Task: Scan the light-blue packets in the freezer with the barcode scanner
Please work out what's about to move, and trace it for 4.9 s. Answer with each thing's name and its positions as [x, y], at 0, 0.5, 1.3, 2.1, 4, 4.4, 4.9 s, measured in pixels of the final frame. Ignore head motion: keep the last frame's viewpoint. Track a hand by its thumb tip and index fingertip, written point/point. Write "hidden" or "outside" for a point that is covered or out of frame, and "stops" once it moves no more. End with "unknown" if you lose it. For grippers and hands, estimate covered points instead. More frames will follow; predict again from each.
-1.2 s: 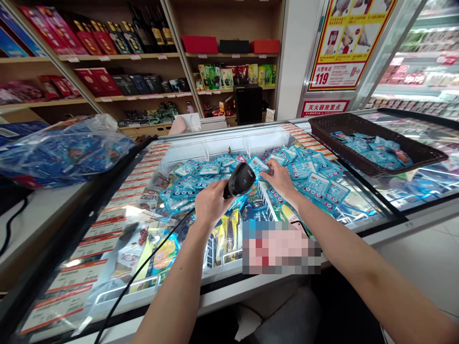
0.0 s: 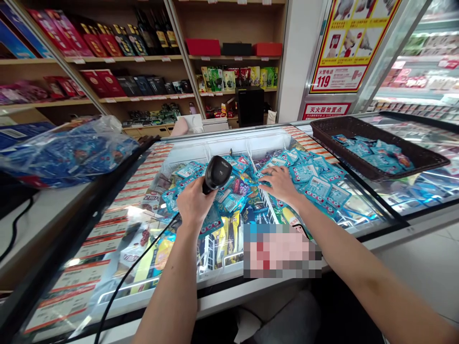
black corded barcode scanner: [217, 174] [204, 170] [191, 176] [197, 176] [243, 182] stops
light-blue packet: hidden hidden hidden [224, 191] [266, 162] stops
left hand: [216, 187]/[208, 180] [203, 184]/[196, 180] [188, 190]/[183, 184] [195, 191]/[188, 185] [234, 193]/[232, 185] stops
right hand: [259, 186]/[260, 183] [259, 184]/[259, 176] [222, 174]/[224, 162] [223, 188]/[222, 179] [270, 165]/[272, 167] stops

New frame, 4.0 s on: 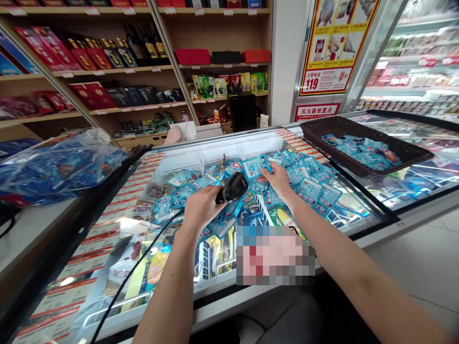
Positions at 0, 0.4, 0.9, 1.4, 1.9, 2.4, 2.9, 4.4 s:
black corded barcode scanner: [234, 188] [231, 189] [233, 191] [229, 188] [211, 183] [206, 181] [206, 181] [222, 187]
light-blue packet: [256, 167] [254, 169] [254, 170] [259, 168] [258, 169] [250, 174] [250, 174] hidden
light-blue packet: hidden hidden hidden hidden hidden hidden [246, 197] [245, 174]
left hand: [225, 200]/[223, 192] [222, 202]/[221, 194] [225, 203]/[223, 195] [221, 201]/[217, 193] [208, 197]/[201, 190] [204, 195]/[196, 189] [205, 195]/[197, 190] [213, 201]/[211, 191]
right hand: [260, 169]/[263, 171] [259, 170]/[265, 175] [259, 172]/[262, 174] [261, 171]/[267, 161] [262, 173]/[264, 162] [249, 181]/[247, 180] [240, 195]/[236, 195] [256, 176]/[254, 168]

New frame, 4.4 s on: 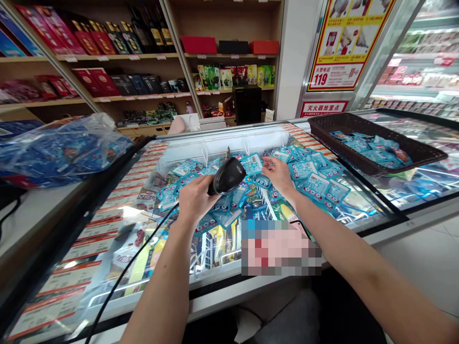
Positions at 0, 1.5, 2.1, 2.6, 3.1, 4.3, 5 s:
black corded barcode scanner: [228, 177] [220, 172] [207, 167] [209, 168] [211, 169] [228, 176] [214, 170]
light-blue packet: [252, 164] [264, 162] [263, 162] [263, 162] [263, 162] hidden hidden
light-blue packet: hidden [264, 177] [259, 183] [254, 188] [254, 183] [252, 170] [257, 166]
left hand: [219, 191]/[217, 180] [214, 188]/[209, 177] [207, 182]/[197, 178] [208, 182]/[199, 176] [210, 183]/[200, 177] [221, 190]/[216, 183] [213, 184]/[205, 179]
right hand: [263, 168]/[261, 159] [272, 165]/[267, 166] [248, 190]/[240, 182] [244, 199]/[246, 188] [247, 190]/[249, 189] [261, 163]/[261, 165] [269, 160]/[265, 158]

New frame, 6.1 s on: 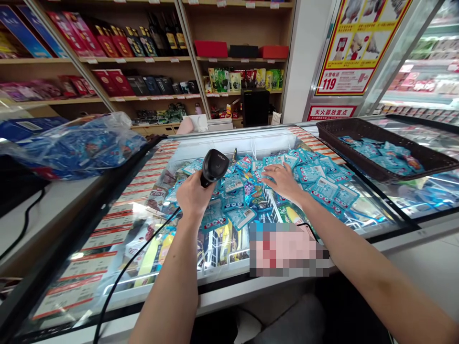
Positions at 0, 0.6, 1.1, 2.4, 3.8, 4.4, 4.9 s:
black corded barcode scanner: [214, 167] [211, 167] [223, 169] [247, 181] [227, 170] [215, 173] [212, 172]
light-blue packet: hidden [251, 183] [265, 174] [268, 165] [275, 167] stops
left hand: [215, 180]/[205, 178] [212, 180]/[203, 178] [220, 183]/[213, 176] [238, 193]/[236, 183] [227, 184]/[219, 178] [215, 185]/[207, 181] [210, 187]/[203, 180]
right hand: [262, 179]/[261, 176] [245, 186]/[239, 185] [274, 168]/[273, 167] [278, 170]/[280, 163] [288, 165]/[284, 161] [267, 177]/[265, 175] [241, 182]/[246, 180]

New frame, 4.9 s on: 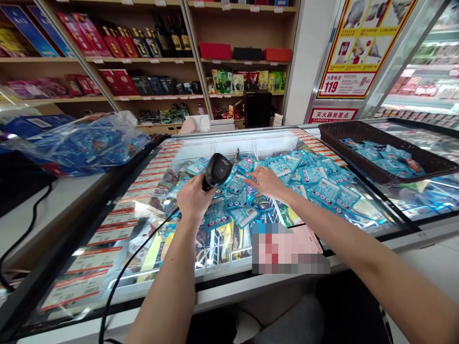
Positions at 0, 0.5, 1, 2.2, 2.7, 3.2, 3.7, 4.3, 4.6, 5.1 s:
black corded barcode scanner: [217, 171] [216, 172] [223, 172] [246, 180] [249, 182] [250, 180] [251, 181] [244, 179] [235, 176] [226, 174]
light-blue packet: hidden [241, 174] [257, 163] [268, 168] [269, 167] [270, 167] [270, 168] [272, 166] [276, 166] [278, 167]
left hand: [215, 185]/[207, 179] [213, 185]/[206, 179] [219, 188]/[213, 179] [238, 192]/[235, 183] [241, 193]/[238, 184] [243, 193]/[239, 184] [243, 194]/[240, 184] [238, 192]/[233, 184] [232, 189]/[225, 184] [224, 188]/[216, 183]
right hand: [244, 181]/[249, 180] [235, 187]/[247, 177] [262, 167]/[268, 162] [274, 172]/[276, 171] [274, 172]/[275, 171] [274, 171]/[274, 170] [274, 172]/[274, 171] [277, 170]/[276, 163] [281, 167]/[280, 161] [258, 208]/[246, 202]

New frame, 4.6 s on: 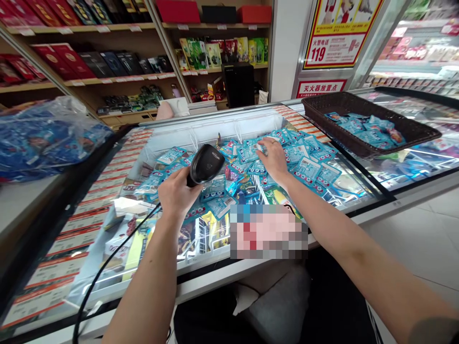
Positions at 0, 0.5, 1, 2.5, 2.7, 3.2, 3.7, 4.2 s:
black corded barcode scanner: [205, 165] [195, 163] [196, 163] [202, 166] [206, 167] [210, 169] stops
light-blue packet: hidden hidden [228, 180] [236, 153] stops
left hand: [203, 180]/[195, 175] [194, 180]/[185, 175] [195, 180]/[186, 174] [199, 181]/[191, 173] [200, 182]/[194, 174] [203, 185]/[198, 174] stops
right hand: [258, 151]/[256, 144] [232, 198]/[219, 193] [233, 190]/[229, 175] [243, 163]/[248, 157] stops

